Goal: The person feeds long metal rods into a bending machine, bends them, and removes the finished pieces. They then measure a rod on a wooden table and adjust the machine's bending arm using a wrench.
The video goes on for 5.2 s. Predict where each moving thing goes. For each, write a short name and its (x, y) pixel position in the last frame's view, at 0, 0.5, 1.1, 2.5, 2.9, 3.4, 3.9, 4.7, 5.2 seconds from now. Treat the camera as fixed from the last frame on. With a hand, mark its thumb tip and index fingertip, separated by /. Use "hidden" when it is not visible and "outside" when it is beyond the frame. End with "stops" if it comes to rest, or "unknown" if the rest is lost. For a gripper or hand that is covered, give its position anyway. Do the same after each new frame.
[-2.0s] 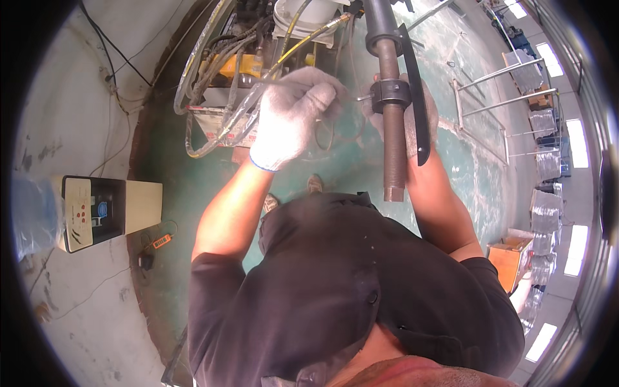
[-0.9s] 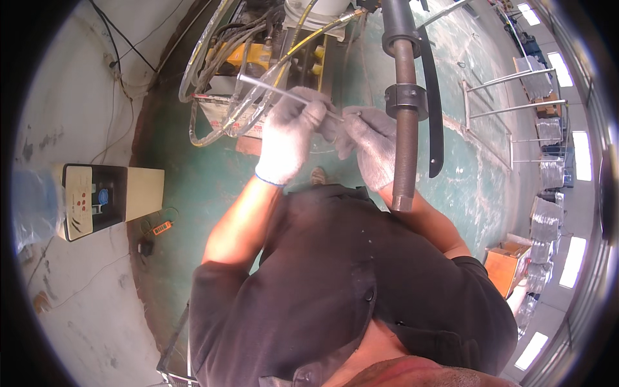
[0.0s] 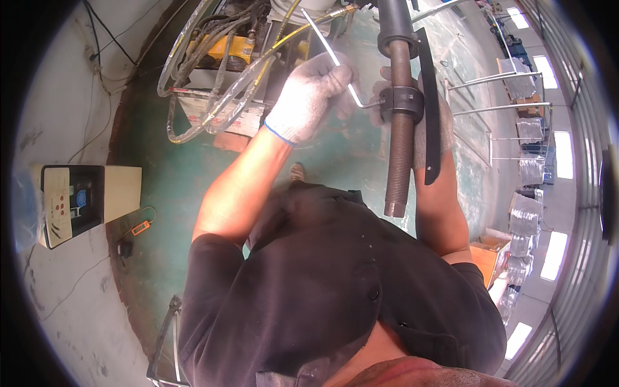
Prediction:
silver L-shaped hex wrench: (335, 59) (342, 52) (341, 46) (330, 50) (328, 52) (322, 65) (321, 104) (330, 104) (330, 107)
left hand: (348, 67)/(355, 76) (356, 62)/(360, 72) (350, 42)/(358, 53) outside outside (263, 14)/(261, 27) (278, 88)/(261, 93) (353, 109)/(333, 122) (350, 111)/(339, 119)
right hand: (435, 73)/(387, 73) (429, 74)/(390, 75) (418, 69)/(388, 73) (419, 72)/(388, 72) (420, 70)/(392, 70) (417, 58)/(390, 62) (419, 62)/(393, 61) (420, 73)/(390, 80) (421, 75)/(387, 88)

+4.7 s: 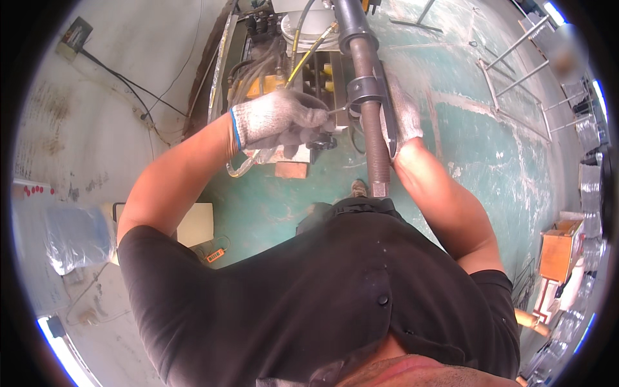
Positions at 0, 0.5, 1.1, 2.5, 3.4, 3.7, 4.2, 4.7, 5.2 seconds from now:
silver L-shaped hex wrench: (317, 116) (319, 118) (309, 116) (423, 123) (439, 94) (439, 89) (465, 82) (469, 44) (455, 30)
left hand: (333, 115)/(330, 130) (336, 117)/(333, 126) (325, 124)/(325, 134) (432, 124)/(433, 138) (438, 109)/(439, 116) (439, 105)/(438, 112) (451, 107)/(448, 112) (448, 66)/(447, 69) (428, 15)/(427, 19)
right hand: (384, 59)/(364, 77) (382, 61)/(364, 85) (377, 78)/(373, 65) (426, 110)/(420, 115) (438, 72)/(433, 77) (439, 68)/(433, 72) (469, 67)/(466, 71) (464, 41)/(464, 44) (479, 93)/(481, 99)

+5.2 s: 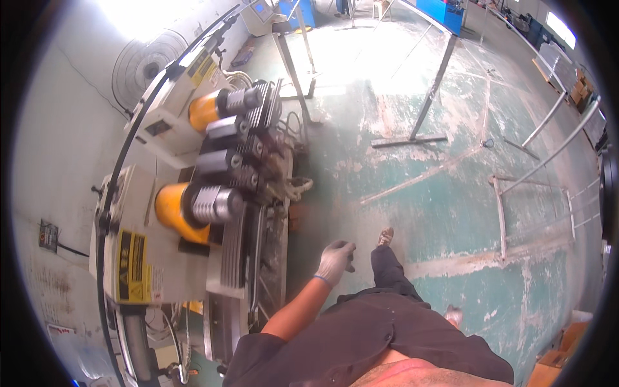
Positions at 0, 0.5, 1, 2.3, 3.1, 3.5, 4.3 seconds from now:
silver L-shaped hex wrench: (427, 223) (432, 167) hidden hidden (385, 31) (366, 27) (340, 22)
left hand: (354, 244)/(355, 248) (367, 137)/(368, 143) (332, 57)/(333, 61) (290, 18)/(288, 17) (281, 29)/(281, 33) (291, 15)/(290, 17) (293, 10)/(293, 10)
right hand: (451, 303)/(452, 309) (422, 150)/(425, 154) (416, 130)/(421, 132) (389, 35)/(399, 42) (378, 24)/(381, 26) (364, 13)/(371, 15) (330, 24)/(331, 25)

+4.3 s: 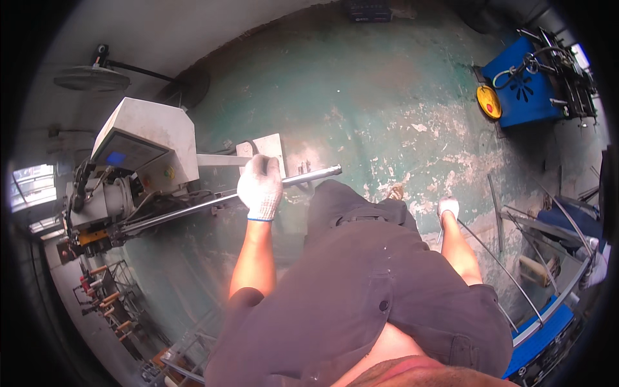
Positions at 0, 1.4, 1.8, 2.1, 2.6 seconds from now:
silver L-shaped hex wrench: (442, 227) (362, 21) (244, 32) (185, 60) (124, 117)
left hand: (273, 158)/(269, 163) (217, 15)/(217, 18) (109, 82)/(111, 88) (77, 147)/(83, 154) (77, 179)/(87, 186)
right hand: (441, 200)/(441, 201) (337, 19)/(337, 22) (226, 36)/(228, 39) (174, 67)/(177, 70) (117, 122)/(120, 126)

